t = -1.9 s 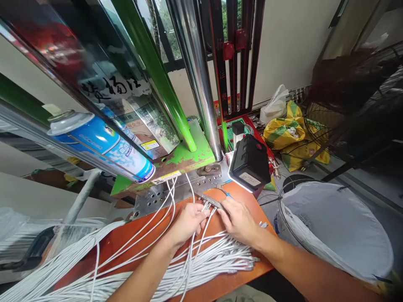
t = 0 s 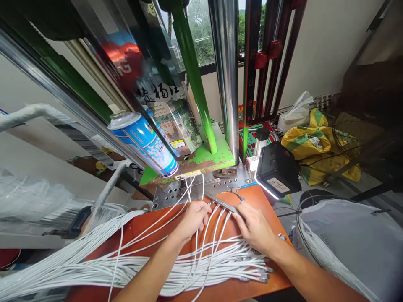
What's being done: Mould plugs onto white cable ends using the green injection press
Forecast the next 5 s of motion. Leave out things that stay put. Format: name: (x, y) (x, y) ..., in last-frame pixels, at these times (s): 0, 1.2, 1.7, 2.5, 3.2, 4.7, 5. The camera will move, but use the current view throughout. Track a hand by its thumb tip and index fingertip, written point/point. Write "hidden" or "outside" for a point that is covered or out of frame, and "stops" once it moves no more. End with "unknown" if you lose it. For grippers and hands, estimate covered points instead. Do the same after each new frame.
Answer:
metal plug-holder bar: (222, 204) (220, 209) (220, 209) (216, 208) (209, 208) (219, 219) (219, 219)
metal plug-holder bar: hidden hidden hidden hidden hidden (201, 170) (221, 188)
bunch of four white cables: (211, 230) (212, 232) (215, 219) (210, 230) stops
bunch of four white cables: (188, 195) (188, 195) (188, 195) (190, 189) (192, 189) (189, 203) (190, 229)
left hand: (211, 206)/(210, 213) (210, 213)/(209, 218) (220, 224)/(220, 232) (203, 191)/(192, 185) (195, 190)/(194, 185) (191, 196)/(201, 200) (188, 231)/(203, 233)
right hand: (235, 213)/(237, 219) (230, 220)/(234, 225) (230, 218)/(232, 222) (230, 217)/(229, 217) (230, 217)/(227, 218) (214, 173)/(214, 176) (231, 185)/(233, 190)

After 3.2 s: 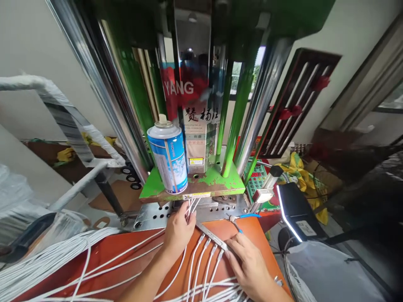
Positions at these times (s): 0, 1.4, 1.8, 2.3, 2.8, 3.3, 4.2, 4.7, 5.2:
metal plug-holder bar: (213, 237) (229, 254) (229, 254) (229, 254) (229, 254) (229, 254) (213, 230) hidden hidden
metal plug-holder bar: hidden (205, 192) (222, 215) (222, 218) stops
bunch of four white cables: (204, 264) (204, 264) (204, 264) (204, 264) (204, 264) (204, 264) (210, 260) (196, 202) (189, 211)
bunch of four white cables: (190, 210) (198, 227) (200, 259) (196, 267) (192, 276) (204, 295) hidden hidden hidden
left hand: (193, 212)/(192, 205) (205, 222)/(207, 227) (204, 267)/(208, 270) unknown
right hand: (230, 250)/(225, 252) (220, 197)/(219, 200) (235, 213)/(234, 219) (240, 237)/(220, 246) (334, 267)/(329, 265) (248, 279)/(236, 280) (234, 231)/(230, 237) unknown

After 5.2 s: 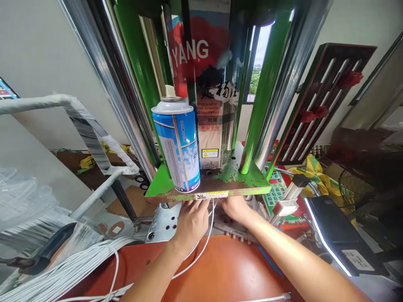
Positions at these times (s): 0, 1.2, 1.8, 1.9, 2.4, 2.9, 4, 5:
bunch of four white cables: (203, 222) (202, 231) stops
bunch of four white cables: hidden hidden hidden hidden hidden hidden outside (220, 292)
large bundle of white cables: (69, 273) (69, 273) (69, 273) (69, 273) (69, 273) outside outside outside

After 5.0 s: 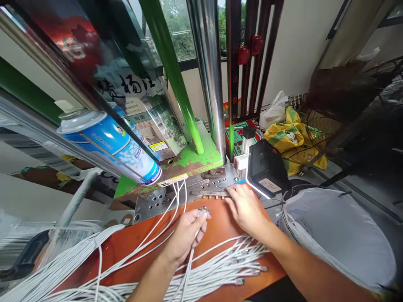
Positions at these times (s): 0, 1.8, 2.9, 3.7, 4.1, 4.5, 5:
metal plug-holder bar: (215, 194) (205, 205) (206, 205) (204, 206) (204, 209) (204, 210) (202, 212)
bunch of four white cables: (194, 239) (196, 231) (193, 234) (193, 237) (190, 239) (192, 236) (191, 242)
left hand: (210, 213)/(210, 219) (206, 209)/(204, 221) (204, 211)/(196, 224) (192, 211)/(193, 219) (195, 209)/(191, 220) (191, 208)/(191, 218) (193, 220)/(194, 226)
right hand: (226, 198)/(222, 190) (216, 217)/(216, 223) (217, 214)/(215, 217) (217, 215)/(216, 218) (215, 219)/(216, 224) (214, 223)/(213, 227) (213, 220)/(213, 225)

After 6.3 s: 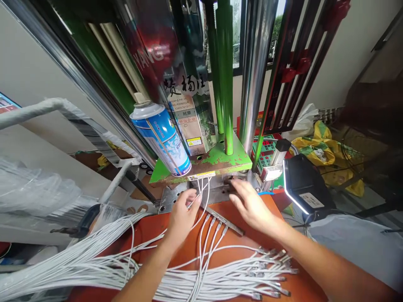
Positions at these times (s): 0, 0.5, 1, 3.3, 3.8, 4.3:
metal plug-holder bar: hidden hidden (211, 178) (233, 209) stops
metal plug-holder bar: (224, 221) (224, 221) (224, 221) (219, 172) hidden hidden
bunch of four white cables: (201, 195) (203, 191) (204, 209) hidden hidden hidden
bunch of four white cables: (210, 240) (210, 240) (210, 240) (213, 200) (207, 185) (206, 195)
left hand: (203, 197)/(200, 196) (212, 183)/(211, 186) (209, 197)/(214, 202) (211, 229)/(207, 240) (217, 195)/(218, 192) (196, 180)/(198, 179)
right hand: (231, 196)/(227, 187) (211, 163)/(214, 164) (224, 175)/(224, 179) (232, 174)/(229, 178) unknown

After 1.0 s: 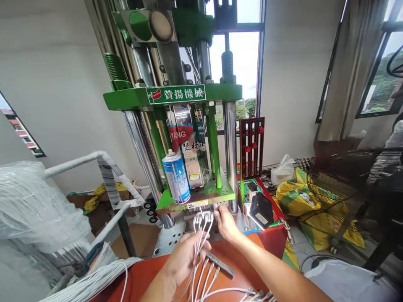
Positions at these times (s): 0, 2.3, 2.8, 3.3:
metal plug-holder bar: (205, 215) (225, 248) stops
metal plug-holder bar: (218, 262) (212, 209) hidden hidden
bunch of four white cables: (204, 284) (207, 238) (202, 223) (200, 235)
left hand: (203, 228)/(207, 236) (204, 265)/(200, 278) (210, 231)/(211, 229) (193, 218)/(194, 218)

